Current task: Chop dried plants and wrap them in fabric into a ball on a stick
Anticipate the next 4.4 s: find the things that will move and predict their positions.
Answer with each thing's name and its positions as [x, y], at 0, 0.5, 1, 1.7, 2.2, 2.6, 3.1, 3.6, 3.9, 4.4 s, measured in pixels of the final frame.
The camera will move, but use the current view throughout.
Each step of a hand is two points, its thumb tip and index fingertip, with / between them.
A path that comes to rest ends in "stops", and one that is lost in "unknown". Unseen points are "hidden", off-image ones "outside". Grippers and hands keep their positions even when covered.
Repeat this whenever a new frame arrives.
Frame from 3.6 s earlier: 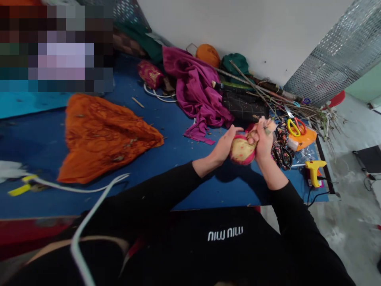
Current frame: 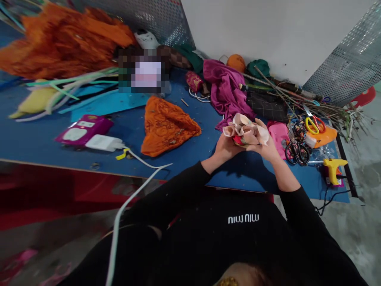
pink and yellow fabric bundle of dried plants: [245, 133] [246, 135] [250, 136] [253, 138] [256, 140] [256, 141] [253, 148] [252, 149] [251, 147] [238, 144]
right hand: [244, 149]/[252, 119] [268, 127]/[266, 126] [271, 132]/[270, 130] [270, 138]/[269, 136] [271, 142]/[270, 140] [268, 134]/[266, 134] [268, 147]/[270, 148] [258, 124]/[256, 128] [260, 125]/[256, 125] [243, 164]/[238, 138]

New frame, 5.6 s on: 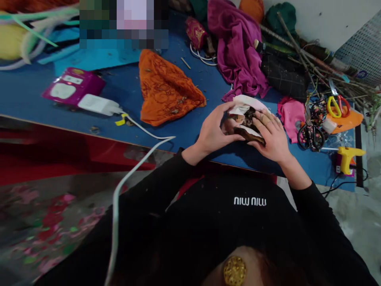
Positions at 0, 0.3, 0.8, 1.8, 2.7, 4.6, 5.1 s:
pink and yellow fabric bundle of dried plants: [245, 120] [246, 117] [242, 119] [242, 114] [243, 116] [257, 123] [261, 123]
left hand: [246, 138]/[237, 107] [241, 121]/[233, 117] [230, 104]/[224, 101] [243, 107]/[239, 107] [242, 140]/[237, 116] [252, 130]/[250, 133] [253, 129]/[241, 135]
right hand: [247, 143]/[249, 118] [242, 150]/[241, 119] [242, 148]/[247, 118] [237, 144]/[238, 114] [244, 125]/[237, 123] [275, 126]/[276, 124] [278, 126]/[282, 128]

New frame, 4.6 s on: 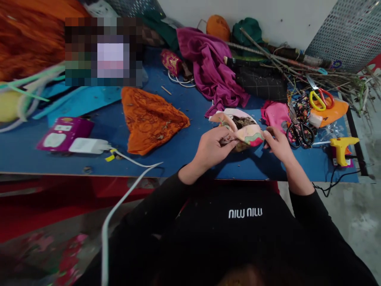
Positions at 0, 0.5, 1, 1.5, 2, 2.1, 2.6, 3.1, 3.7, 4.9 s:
pink and yellow fabric bundle of dried plants: [242, 131] [245, 131] [240, 126] [238, 129] [241, 133] [240, 130] [240, 133] [241, 131] [251, 114] [255, 119]
left hand: [236, 140]/[235, 143] [236, 138]/[225, 147] [237, 141]/[243, 129] [240, 139]/[245, 138] [241, 147]/[238, 120] [238, 143]/[231, 107] [229, 123]/[226, 122] [242, 124]/[242, 110] [240, 110]/[243, 113] [259, 119]/[258, 106]
right hand: [260, 130]/[263, 127] [263, 130]/[268, 131] [239, 145]/[233, 151] [235, 143]/[242, 118] [239, 135]/[236, 121] [239, 135]/[236, 120] [238, 137]/[236, 122] [239, 121]/[236, 116] [246, 105]/[251, 105] [263, 89]/[265, 99]

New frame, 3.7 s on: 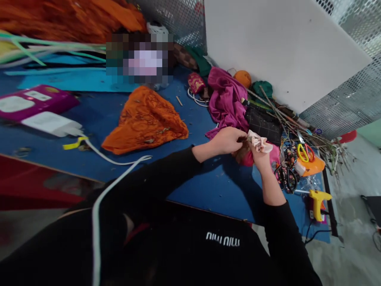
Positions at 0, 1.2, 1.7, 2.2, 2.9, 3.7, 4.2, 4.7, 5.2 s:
pink and yellow fabric bundle of dried plants: [249, 149] [253, 155] [254, 151] [253, 157] [252, 155] [256, 156] [247, 159] [254, 153] [251, 157]
left hand: [240, 143]/[242, 145] [256, 157]/[257, 144] [258, 157]/[255, 141] [253, 154]/[259, 141] [254, 149]/[258, 145] [256, 175]/[260, 145] [249, 134]/[256, 150] [257, 147]/[256, 142] [254, 143]/[257, 146]
right hand: [247, 140]/[250, 141] [267, 136]/[266, 142] [273, 135]/[271, 143] [279, 135]/[271, 144] [275, 134]/[263, 139] [285, 133]/[272, 145] [274, 142]/[265, 149] [272, 134]/[268, 143] [273, 139]/[268, 148]

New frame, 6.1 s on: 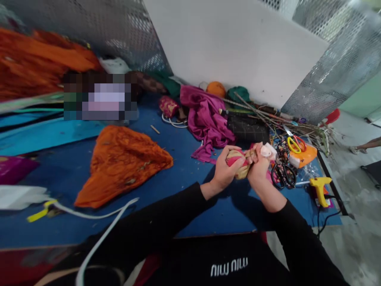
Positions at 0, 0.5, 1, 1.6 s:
left hand: [246, 158]/[240, 151] [234, 143]/[242, 153] [236, 143]/[240, 152] [251, 170]/[245, 150]
right hand: [258, 139]/[256, 151] [242, 148]/[247, 151] [251, 135]/[251, 146] [263, 136]/[260, 141]

